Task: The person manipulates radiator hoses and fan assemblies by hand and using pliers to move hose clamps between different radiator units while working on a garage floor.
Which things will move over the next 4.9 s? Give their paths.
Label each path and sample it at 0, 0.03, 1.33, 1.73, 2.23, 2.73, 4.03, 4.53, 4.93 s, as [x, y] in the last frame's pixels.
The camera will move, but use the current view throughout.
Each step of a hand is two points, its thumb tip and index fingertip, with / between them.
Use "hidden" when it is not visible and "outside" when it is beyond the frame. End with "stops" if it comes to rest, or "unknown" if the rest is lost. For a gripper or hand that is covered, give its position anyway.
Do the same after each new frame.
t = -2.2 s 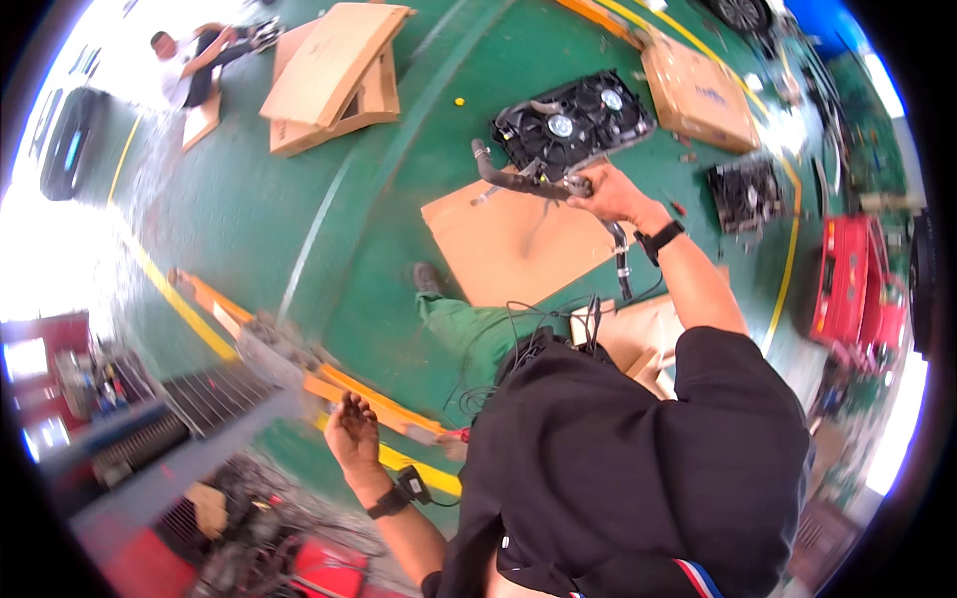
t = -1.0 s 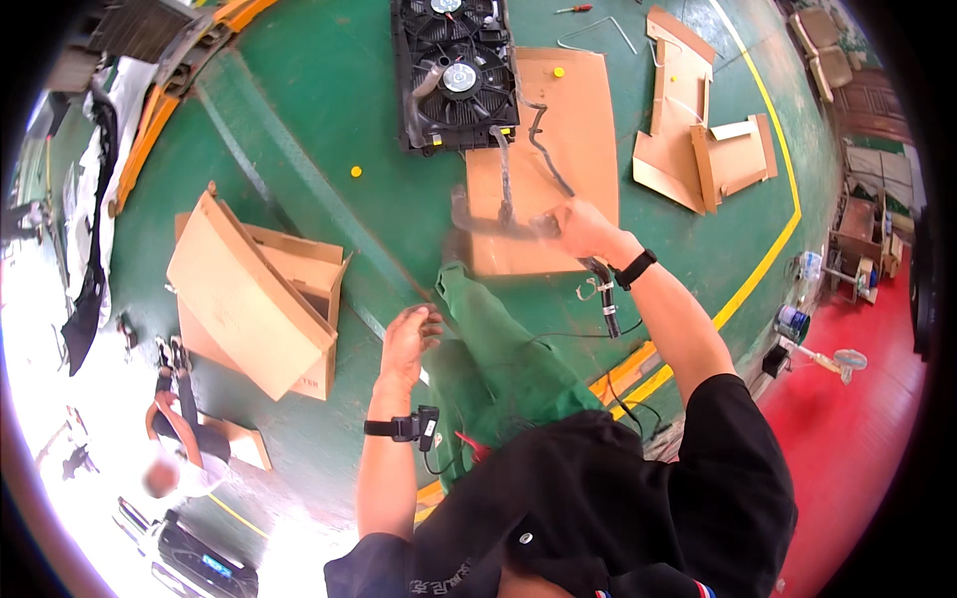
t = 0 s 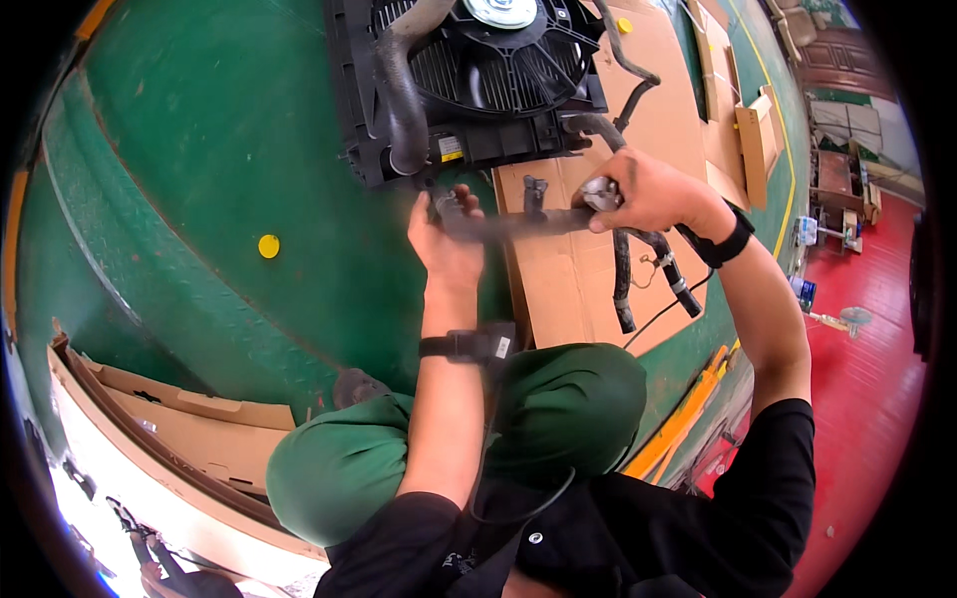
curved dark rubber coolant hose with metal clamps: [568, 221] [570, 219] [580, 157] [553, 155] [557, 160] [492, 147] [465, 181] [597, 173] [526, 172]
silver slip-joint pliers: [600, 194] [601, 194] [600, 148] [640, 201] [519, 274] [509, 283] stops
left hand: [419, 197]/[444, 191] [420, 192]/[445, 187] [419, 176]/[441, 157] [410, 174]/[430, 149] [400, 176]/[420, 157] [408, 171]/[430, 146] [424, 197]/[442, 185] [420, 190]/[437, 181] [450, 194]/[425, 171]
right hand: [598, 225]/[587, 199] [599, 226]/[588, 200] [594, 167]/[584, 142] [611, 222]/[615, 208] [533, 284]/[536, 280] [490, 180]/[499, 131] [461, 204]/[466, 198] [466, 194]/[460, 176] [569, 186]/[561, 143]

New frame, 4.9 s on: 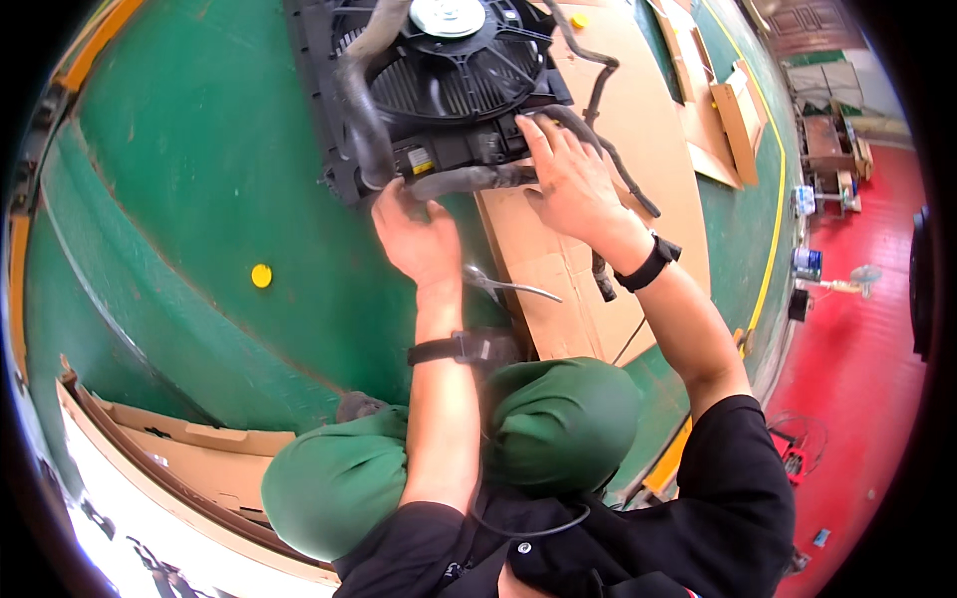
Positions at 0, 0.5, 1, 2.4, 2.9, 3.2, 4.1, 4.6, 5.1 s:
curved dark rubber coolant hose with metal clamps: [505, 176] [493, 110] [495, 103] [528, 111] [516, 114] [516, 114] [523, 117] [519, 124] [517, 152]
silver slip-joint pliers: [496, 287] [496, 287] [496, 287] [470, 289] [456, 246] [432, 255] [392, 203] stops
left hand: [427, 204]/[399, 184] [452, 165]/[427, 159] [442, 178]/[423, 162] [456, 156]/[434, 130] [411, 252]/[393, 245] [430, 253]/[431, 255] [411, 210]/[396, 196] [416, 201]/[393, 191] [412, 200]/[391, 195]
right hand: [542, 177]/[525, 135] [543, 108]/[524, 97] [507, 195]/[508, 177] [481, 295]/[481, 289] [471, 269]/[453, 262] [451, 256]/[444, 239] [421, 203]/[422, 177] [417, 206]/[422, 171] [416, 208]/[420, 182]

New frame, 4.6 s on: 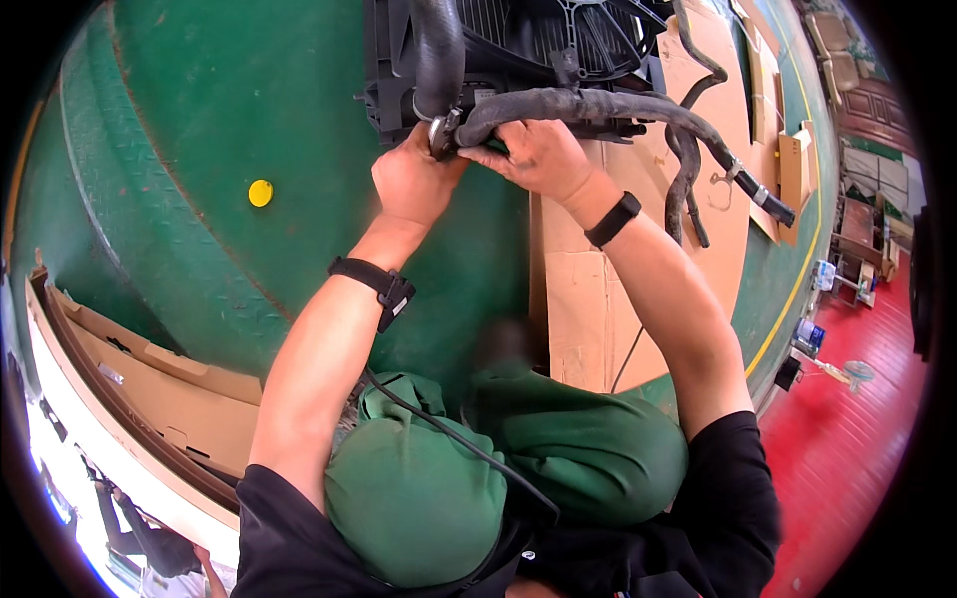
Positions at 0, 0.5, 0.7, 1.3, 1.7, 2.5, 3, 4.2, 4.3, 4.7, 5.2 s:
curved dark rubber coolant hose with metal clamps: [606, 103] [596, 132] [589, 146] [582, 52] [603, 72] [585, 89] stops
silver slip-joint pliers: [440, 141] [438, 142] [434, 138] [425, 146] [457, 219] [573, 172] [539, 136] [538, 129] [536, 126] [536, 125] [525, 122]
left hand: [467, 150]/[442, 132] [462, 148]/[439, 135] [461, 145]/[437, 135] [451, 142]/[431, 141] [465, 204]/[452, 221] [551, 188]/[557, 184] [562, 157]/[576, 148] [577, 150]/[590, 140] [577, 149]/[591, 139] [577, 145]/[585, 138] [572, 139]/[582, 137]
right hand: [469, 157]/[486, 118] [467, 158]/[479, 129] [470, 162]/[472, 130] [553, 56]/[528, 78] [567, 89]/[531, 108] [611, 142]/[604, 140] [594, 125]/[593, 97] [642, 169]/[578, 70] [641, 171]/[572, 71] [634, 161]/[568, 68] [618, 138]/[568, 65]

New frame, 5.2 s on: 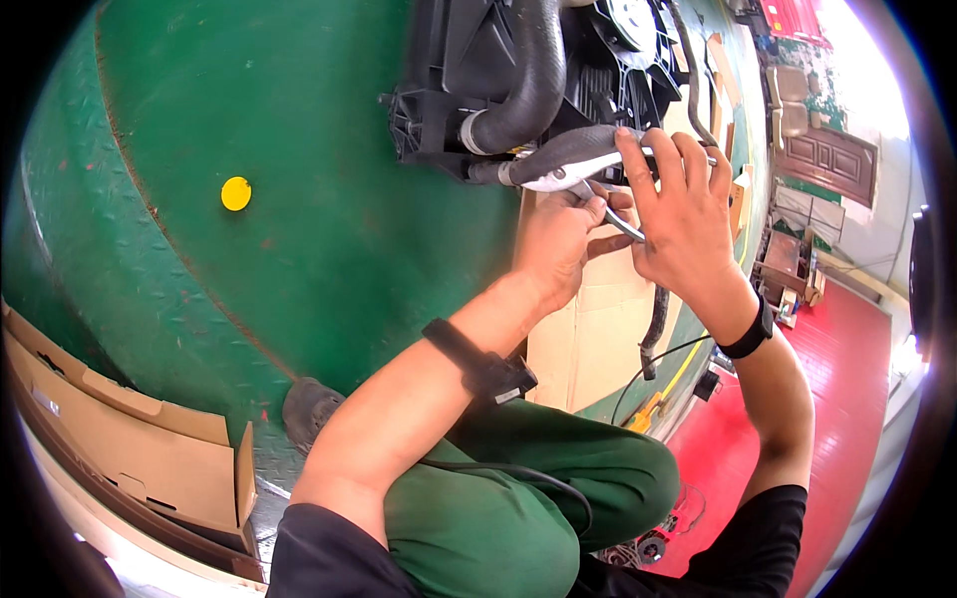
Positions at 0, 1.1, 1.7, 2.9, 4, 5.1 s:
curved dark rubber coolant hose with metal clamps: [606, 139] [606, 139] [606, 139] [619, 125] [606, 127] [606, 127]
silver slip-joint pliers: [580, 178] [571, 202] [539, 236] [462, 264] [488, 253] [509, 225]
left hand: [603, 196]/[613, 196] [576, 212]/[589, 222] [537, 255]/[541, 261] [460, 279]/[457, 285] [484, 267]/[482, 278] [499, 242]/[498, 254]
right hand: [646, 205]/[631, 135] [627, 257]/[641, 215] [548, 310]/[594, 245] [629, 155]/[613, 142] [514, 290]/[529, 251] [536, 229]/[543, 210]

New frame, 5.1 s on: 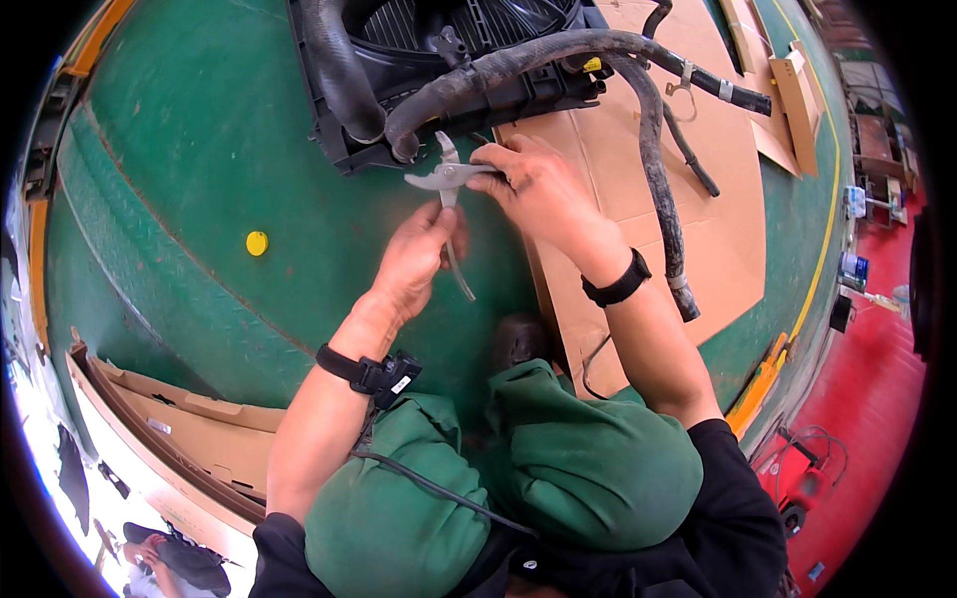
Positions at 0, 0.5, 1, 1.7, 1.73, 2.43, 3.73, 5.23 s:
silver slip-joint pliers: [453, 188] [456, 183] [461, 188] [456, 176] [456, 177] [460, 177] [462, 192] [429, 197]
left hand: [454, 207]/[463, 219] [461, 201]/[474, 210] [465, 207]/[476, 219] [467, 196]/[479, 203] [468, 196]/[480, 204] [472, 196]/[482, 205] [465, 193]/[485, 213] [426, 218]/[430, 233]
right hand: [477, 181]/[482, 160] [472, 182]/[471, 158] [482, 180]/[480, 158] [496, 233]/[509, 154] [502, 244]/[518, 155] [498, 247]/[515, 151] [506, 266]/[511, 188] [456, 252]/[474, 222]

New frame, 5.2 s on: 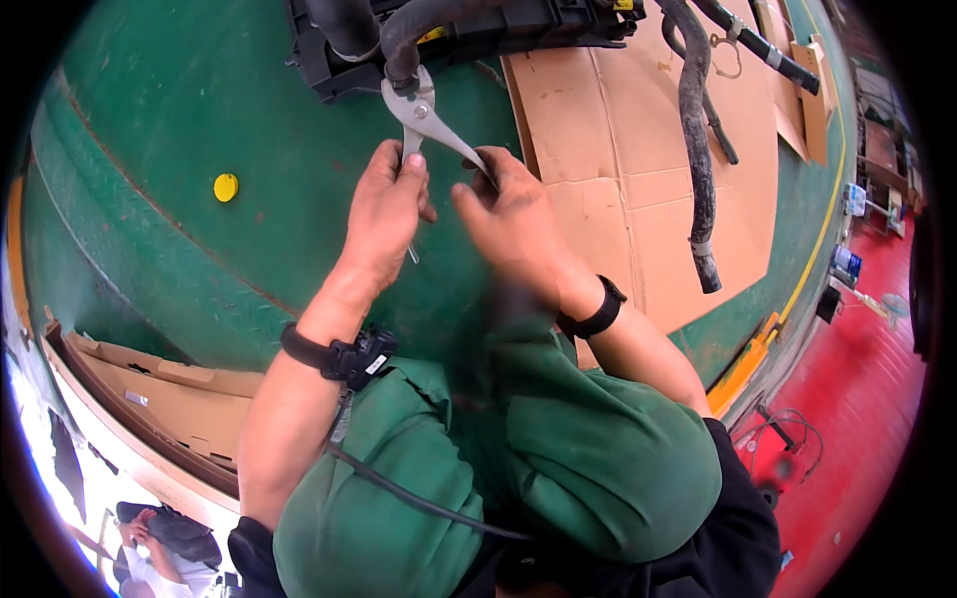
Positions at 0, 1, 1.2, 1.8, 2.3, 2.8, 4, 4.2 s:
silver slip-joint pliers: [426, 129] [433, 122] [433, 124] [435, 134] [463, 121] [480, 110] [438, 130] [436, 134]
left hand: [422, 153]/[426, 169] [436, 142]/[451, 157] [433, 145]/[448, 160] [437, 149]/[456, 170] [471, 144]/[496, 174] [467, 139]/[488, 169] [427, 129]/[439, 134] [428, 136]/[436, 139]
right hand: [455, 193]/[477, 160] [442, 227]/[503, 123] [436, 237]/[498, 131] [449, 234]/[489, 144] [516, 220]/[523, 120] [546, 202]/[531, 98] [476, 162]/[466, 154] [488, 152]/[480, 142]

